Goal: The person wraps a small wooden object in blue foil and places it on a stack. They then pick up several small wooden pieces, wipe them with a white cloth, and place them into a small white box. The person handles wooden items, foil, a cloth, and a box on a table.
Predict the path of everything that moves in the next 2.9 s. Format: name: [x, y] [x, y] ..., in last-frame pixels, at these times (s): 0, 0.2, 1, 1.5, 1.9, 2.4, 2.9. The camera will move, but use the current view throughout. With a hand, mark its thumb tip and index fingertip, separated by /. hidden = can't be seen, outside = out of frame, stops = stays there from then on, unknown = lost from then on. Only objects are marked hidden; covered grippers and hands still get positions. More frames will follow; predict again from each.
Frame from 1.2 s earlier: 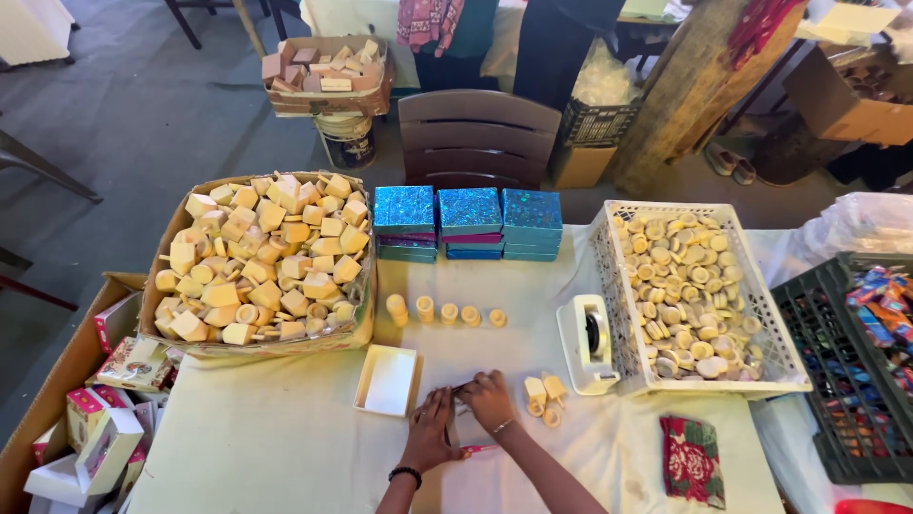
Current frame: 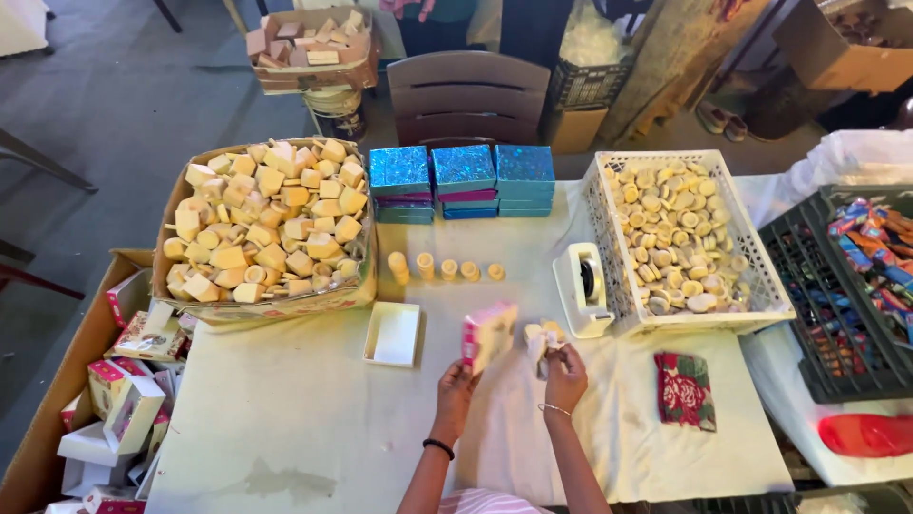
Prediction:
white and pink printed box lid: [488, 337] [482, 348] [486, 331] [479, 334] [476, 336] [472, 339] [466, 337]
small white cloth: [539, 347] [536, 349] [500, 343] [476, 353] [452, 358] hidden hidden
left hand: [478, 381]/[481, 371] [464, 376]/[464, 371] [487, 365]/[485, 306] [477, 375]/[443, 317] [466, 374]/[435, 317] [472, 375]/[428, 320] [473, 368]/[433, 314]
right hand: [552, 351]/[556, 346] [548, 353]/[554, 346] [514, 344]/[514, 334] [491, 350]/[489, 343] [458, 356]/[448, 346] [449, 328]/[440, 325] [476, 314]/[468, 305]

